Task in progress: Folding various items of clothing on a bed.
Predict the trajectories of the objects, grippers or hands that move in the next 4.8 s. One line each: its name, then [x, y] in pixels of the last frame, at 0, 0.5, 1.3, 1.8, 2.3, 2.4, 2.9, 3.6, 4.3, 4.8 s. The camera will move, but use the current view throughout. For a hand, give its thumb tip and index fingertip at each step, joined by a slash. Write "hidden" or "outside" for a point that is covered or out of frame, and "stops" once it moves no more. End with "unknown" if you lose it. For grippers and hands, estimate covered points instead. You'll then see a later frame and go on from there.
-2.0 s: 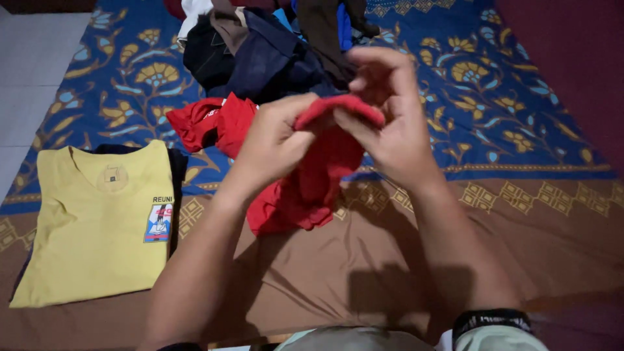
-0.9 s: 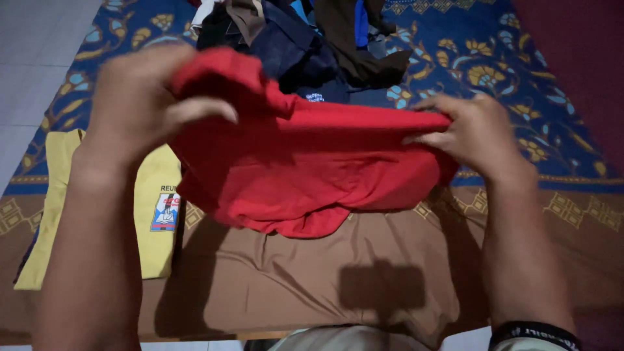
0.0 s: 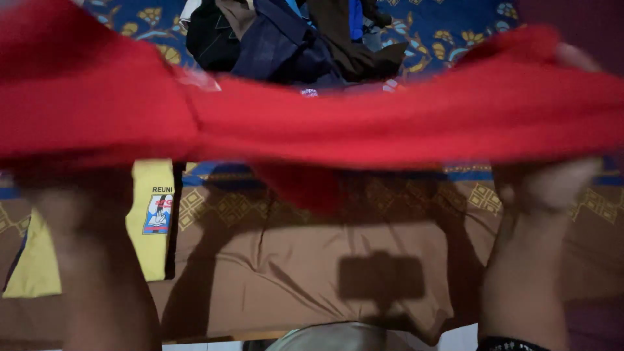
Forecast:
red polo shirt: [307, 127] [312, 183] [312, 171] [313, 179] [310, 187] [310, 194] [315, 224] [320, 185] [319, 192] [317, 200]
left hand: [128, 104]/[143, 91] [167, 133]/[167, 107] [232, 143]/[209, 107] [226, 208]/[198, 187] [205, 244]/[213, 233] [202, 257]/[211, 243] [202, 310]/[213, 294] [195, 179]/[192, 166] [214, 217]/[202, 216] [187, 226]/[181, 235]
right hand: [556, 105]/[523, 87] [623, 169]/outside [414, 143]/[440, 120] [389, 234]/[399, 195] [433, 235]/[425, 222] [440, 238]/[432, 226] [460, 279]/[453, 274] [444, 191]/[453, 180] [430, 236]/[442, 216] [474, 236]/[472, 225]

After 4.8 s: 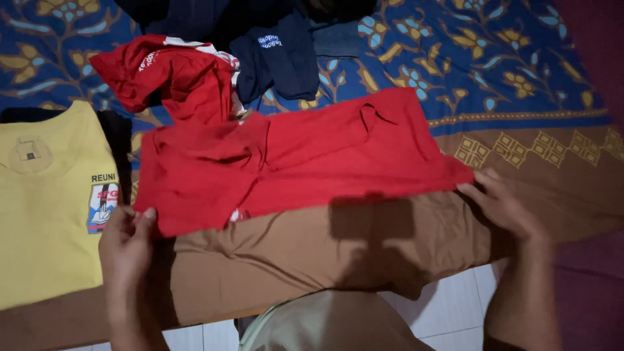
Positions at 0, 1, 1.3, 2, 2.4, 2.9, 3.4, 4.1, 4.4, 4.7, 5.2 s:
red polo shirt: [293, 164] [290, 175] [291, 150] [288, 152] [286, 166] [292, 159] [290, 157] [286, 152] [284, 149] [283, 150] [286, 156]
left hand: [148, 210]/[142, 220] [201, 149]/[199, 130] [161, 93]/[152, 84] [186, 211]/[181, 195] [163, 264]/[162, 256] [162, 177]/[136, 156] [200, 227]/[189, 198] [187, 254]/[195, 244] [183, 238]/[193, 229] [184, 244]/[195, 239] [163, 237]/[171, 238]
right hand: [461, 185]/[459, 173] [379, 111]/[382, 101] [399, 77]/[406, 69] [402, 204]/[405, 181] [451, 218]/[448, 206] [418, 143]/[433, 138] [414, 129]/[426, 133] [432, 194]/[435, 175] [436, 181]/[432, 173] [434, 184]/[429, 179] [453, 202]/[445, 202]

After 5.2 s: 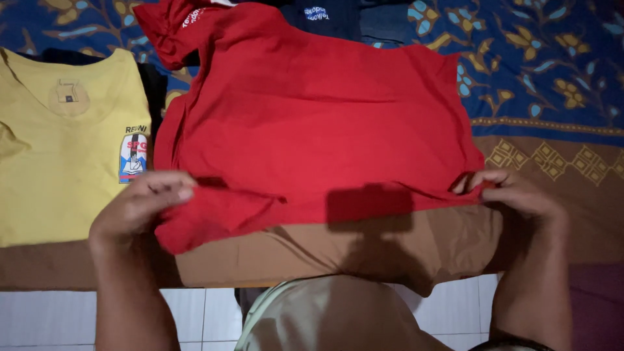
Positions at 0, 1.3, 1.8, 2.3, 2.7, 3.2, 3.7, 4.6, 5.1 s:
red polo shirt: [317, 129] [324, 125] [317, 125] [318, 127] [317, 128] [312, 132] [309, 131] [312, 121] [306, 120]
left hand: [187, 194]/[194, 196] [196, 204]/[175, 166] [311, 210]/[308, 184] [339, 234]/[349, 204] [263, 205]/[256, 197] [224, 207]/[212, 195] [181, 202]/[172, 186] [287, 168]/[271, 130] [274, 139]/[262, 107]
right hand: [480, 199]/[472, 198] [490, 179]/[502, 164] [453, 133]/[479, 125] [451, 112]/[481, 99] [256, 166]/[254, 129] [246, 127]/[245, 103] [284, 172]/[274, 170] [366, 119]/[378, 87] [430, 65]/[454, 59]

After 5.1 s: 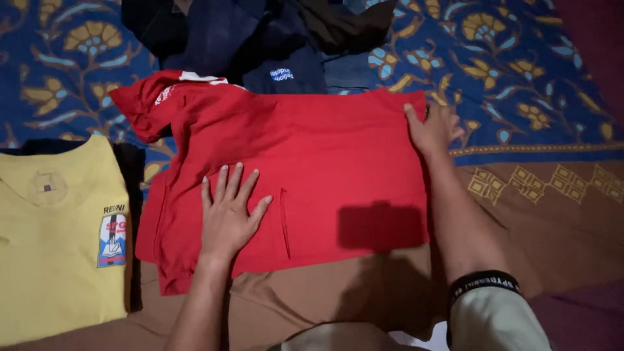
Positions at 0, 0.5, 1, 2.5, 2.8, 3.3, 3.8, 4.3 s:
red polo shirt: [297, 175] [298, 172] [303, 182] [310, 179] [314, 182] [312, 188] [313, 197] [309, 196]
left hand: [268, 200]/[253, 171] [264, 196]/[251, 167] [260, 192]/[245, 166] [209, 116]/[193, 104] [201, 114]/[192, 113] [180, 135]/[179, 130] [201, 191]/[199, 194] [204, 170]/[203, 167]
right hand: [405, 111]/[427, 102] [363, 133]/[377, 105] [374, 111]/[391, 88] [406, 134]/[410, 123] [410, 134]/[412, 125] [415, 134]/[420, 127] [433, 154]/[437, 148] [436, 158]/[437, 151]

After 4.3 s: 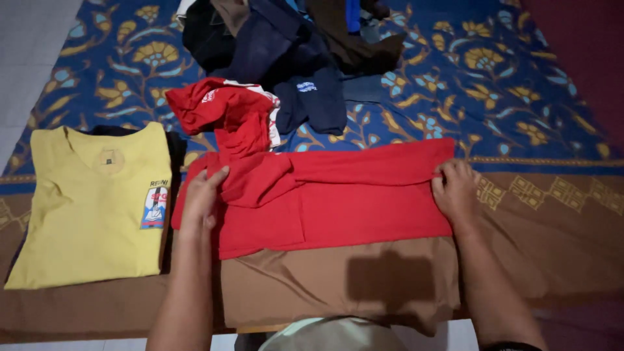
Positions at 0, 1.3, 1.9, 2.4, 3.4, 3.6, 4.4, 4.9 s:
left hand: [226, 166]/[225, 165] [276, 189]/[272, 182] [278, 189]/[278, 182] [258, 182]/[247, 163] [233, 170]/[239, 159] [228, 169]/[234, 161] [232, 170]/[228, 168] [229, 167]/[223, 154]
right hand: [438, 175]/[439, 169] [435, 180]/[435, 168] [435, 179]/[433, 168] [441, 178]/[443, 174] [302, 174]/[315, 150] [267, 181]/[275, 171] [298, 165]/[298, 162] [317, 156]/[316, 151]

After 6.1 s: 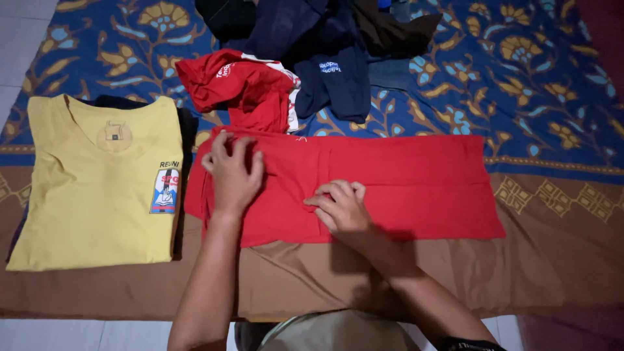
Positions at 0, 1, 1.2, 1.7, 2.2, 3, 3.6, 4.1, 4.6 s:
red polo shirt: [341, 188] [336, 190] [336, 189] [332, 186] [287, 192] [286, 189] [285, 186] [288, 191] [283, 200]
left hand: [258, 153]/[252, 139] [309, 192]/[301, 161] [310, 189]/[300, 160] [328, 185]/[320, 157] [239, 161]/[266, 149] [247, 170]/[235, 166] [246, 169]/[242, 162] [234, 164]/[220, 146] [278, 191]/[264, 165]
right hand: [318, 211]/[309, 201] [417, 176]/[434, 154] [444, 171]/[483, 161] [443, 144]/[444, 132] [343, 157]/[346, 135] [266, 257]/[264, 231] [265, 228]/[276, 226] [241, 229]/[251, 222] [302, 179]/[307, 148]

